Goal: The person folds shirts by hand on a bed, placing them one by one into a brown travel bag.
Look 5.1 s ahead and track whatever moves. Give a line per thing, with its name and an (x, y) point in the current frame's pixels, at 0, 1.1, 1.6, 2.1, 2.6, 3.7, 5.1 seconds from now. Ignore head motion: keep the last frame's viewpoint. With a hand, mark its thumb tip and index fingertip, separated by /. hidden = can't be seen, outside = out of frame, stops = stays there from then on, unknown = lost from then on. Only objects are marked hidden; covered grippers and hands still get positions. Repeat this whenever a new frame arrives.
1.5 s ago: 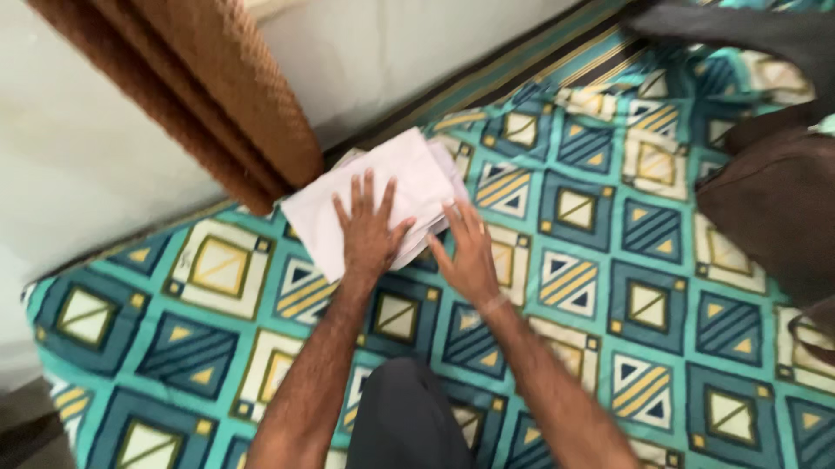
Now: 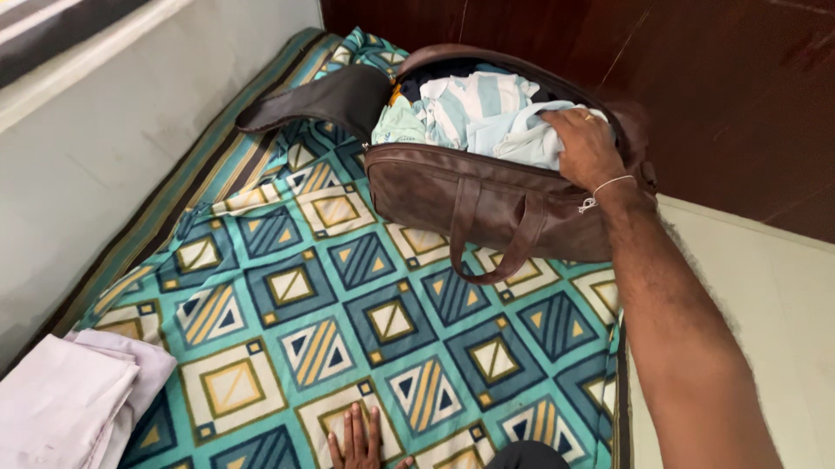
white long-sleeved shirt with dark buttons: (538, 135) (571, 131) (495, 274) (359, 393) (359, 390) (345, 397) (330, 387)
left hand: (412, 455)/(372, 411) (411, 451)/(371, 408) (369, 435)/(357, 391) (322, 459)/(314, 437) (333, 456)/(320, 424) (381, 414)/(358, 385) (240, 409)/(234, 395)
right hand: (560, 148)/(545, 116) (625, 139)/(614, 114) (512, 226)/(509, 199) (400, 389)/(405, 371) (403, 366)/(408, 367) (383, 369)/(375, 376) (406, 360)/(410, 334)

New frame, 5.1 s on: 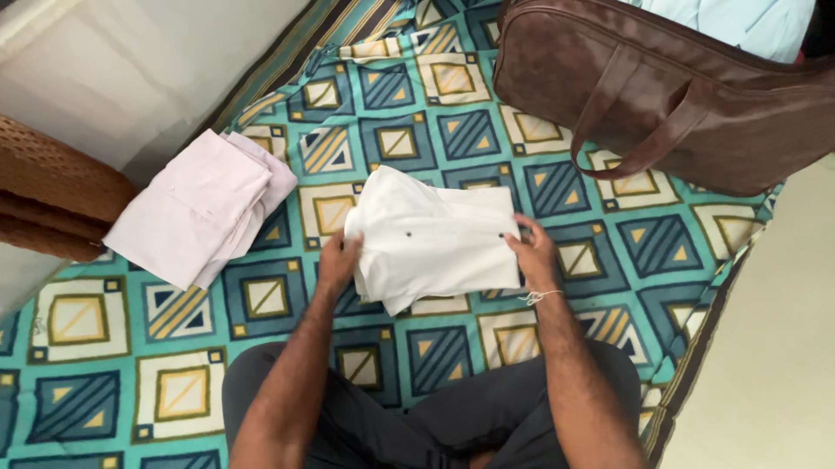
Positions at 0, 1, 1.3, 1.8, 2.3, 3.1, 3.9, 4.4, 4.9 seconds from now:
white long-sleeved shirt with dark buttons: (433, 241) (447, 253) (453, 257) (458, 253) (456, 252) (537, 248) (545, 242) (480, 187) (454, 45)
left hand: (360, 235)/(355, 225) (373, 262)/(360, 238) (374, 267)/(363, 247) (402, 262)/(381, 249) (412, 254)/(400, 246) (389, 283)/(368, 274) (403, 304)/(399, 312) (368, 201)/(361, 196) unknown
right hand: (506, 238)/(514, 219) (516, 243)/(508, 222) (525, 247)/(530, 231) (463, 259)/(463, 244) (434, 262)/(430, 248) (720, 252)/(751, 258) (409, 205)/(414, 194) (520, 96)/(520, 83) outside

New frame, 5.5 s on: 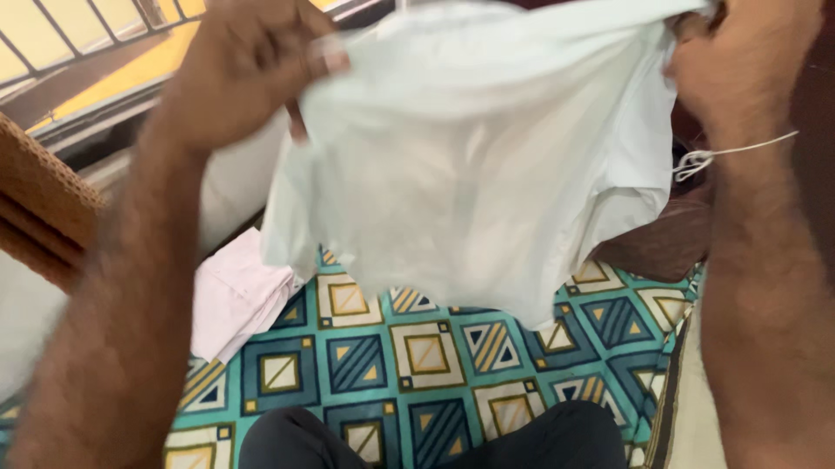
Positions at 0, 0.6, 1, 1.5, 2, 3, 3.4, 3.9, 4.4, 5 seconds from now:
white long-sleeved shirt with dark buttons: (470, 163) (452, 266) (430, 230) (446, 208) (440, 179) (388, 119) (378, 234) (423, 289) (427, 295) (415, 292)
left hand: (335, 56)/(328, 56) (460, 139)/(454, 156) (454, 95)/(472, 113) (289, 66)/(304, 80) (192, 37)/(214, 42) (211, 123)/(192, 109) (305, 319)/(296, 318) (360, 414)/(354, 415) (358, 378)/(324, 372) (285, 304)/(284, 310)
right hand: (681, 26)/(682, 10) (494, 118)/(485, 87) (487, 134)/(469, 150) (586, 138)/(579, 126) (660, 82)/(659, 80) (546, 119)/(536, 99) (508, 269)/(500, 258) (555, 345)/(543, 336) (532, 367)/(529, 347) (402, 395)/(399, 391)

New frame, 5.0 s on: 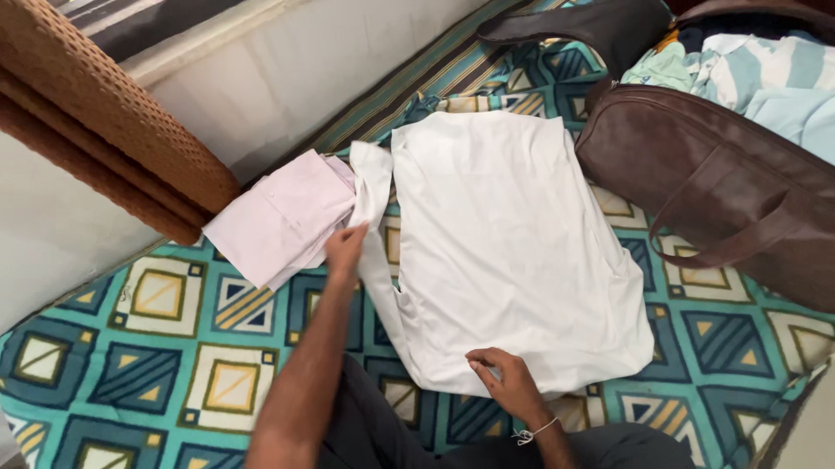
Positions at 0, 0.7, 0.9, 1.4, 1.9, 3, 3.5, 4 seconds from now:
white long-sleeved shirt with dark buttons: (509, 254) (518, 261) (514, 257) (506, 243) (510, 247) (540, 243) (550, 261) (577, 253)
left hand: (366, 231)/(363, 235) (412, 249)/(403, 244) (420, 201)/(401, 191) (398, 161)/(384, 147) (411, 152)/(407, 138) (496, 162)/(484, 133) (386, 300)/(371, 272) (472, 277)/(469, 252)
right hand: (471, 365)/(468, 358) (418, 381)/(420, 354) (412, 368)/(417, 345) (396, 366)/(402, 354) (404, 368)/(410, 363) (540, 355)/(536, 359) (539, 345)/(544, 350) (539, 339)/(540, 322)

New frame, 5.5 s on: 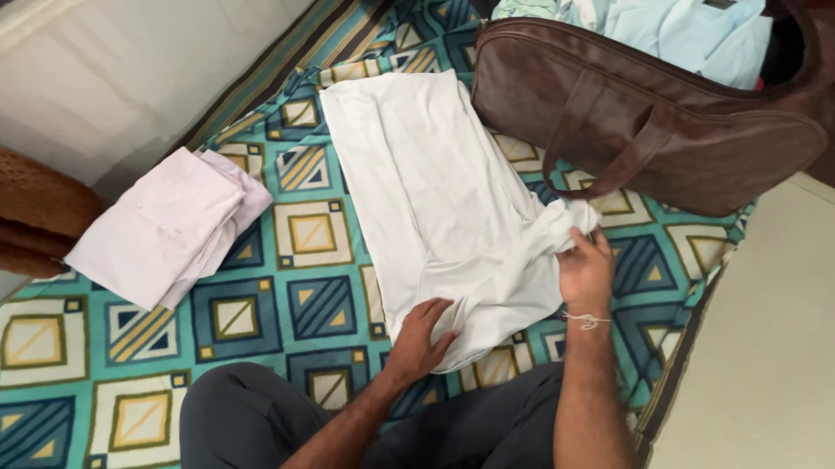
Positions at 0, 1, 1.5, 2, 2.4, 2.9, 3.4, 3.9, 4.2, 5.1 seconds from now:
white long-sleeved shirt with dark buttons: (437, 221) (446, 220) (438, 212) (436, 211) (436, 206) (426, 203) (429, 206) (432, 219) (429, 221) (424, 214)
left hand: (455, 336)/(452, 304) (470, 336)/(476, 317) (466, 336)/(469, 325) (464, 337)/(467, 326) (463, 335)/(464, 322) (426, 320)/(420, 303) (428, 310)/(417, 313) (374, 190)/(346, 168) (355, 166)/(352, 145) (370, 155)/(353, 135)
right hand: (583, 234)/(589, 213) (563, 253)/(569, 236) (658, 260)/(646, 250) (688, 246)/(681, 262) (662, 187)/(657, 200) (373, 107)/(381, 104) (403, 240)/(403, 210) (415, 285)/(416, 251) (438, 248)/(445, 226) (407, 276)/(405, 236)

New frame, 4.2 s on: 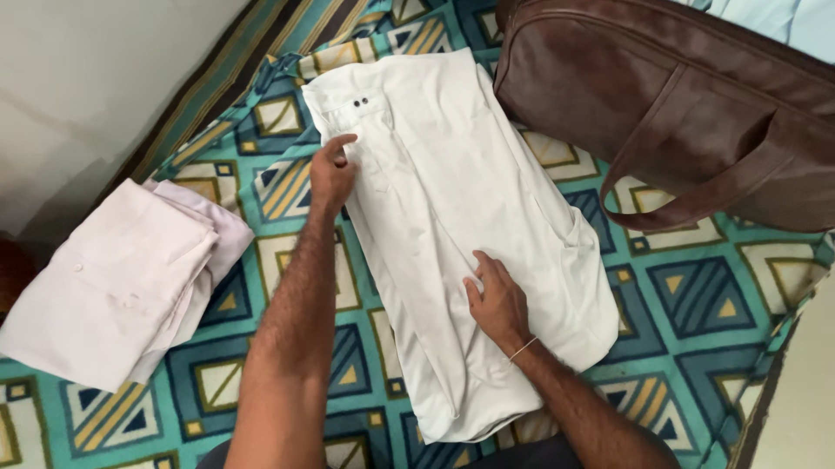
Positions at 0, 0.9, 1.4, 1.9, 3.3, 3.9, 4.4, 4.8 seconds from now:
white long-sleeved shirt with dark buttons: (454, 241) (447, 234) (465, 237) (480, 236) (420, 243) (424, 237) (421, 243) (412, 250)
left hand: (356, 168)/(351, 142) (375, 154)/(351, 128) (494, 147)/(471, 118) (496, 116)/(478, 103) (382, 122)/(384, 74) (435, 126)/(423, 94) (369, 154)/(377, 143) (240, 278)/(260, 264)
right hand: (468, 281)/(476, 253) (432, 321)/(427, 270) (571, 289)/(598, 265) (625, 321)/(625, 318) (467, 381)/(484, 372) (461, 384)/(478, 377) (457, 371)/(474, 368) (455, 387)/(476, 376)

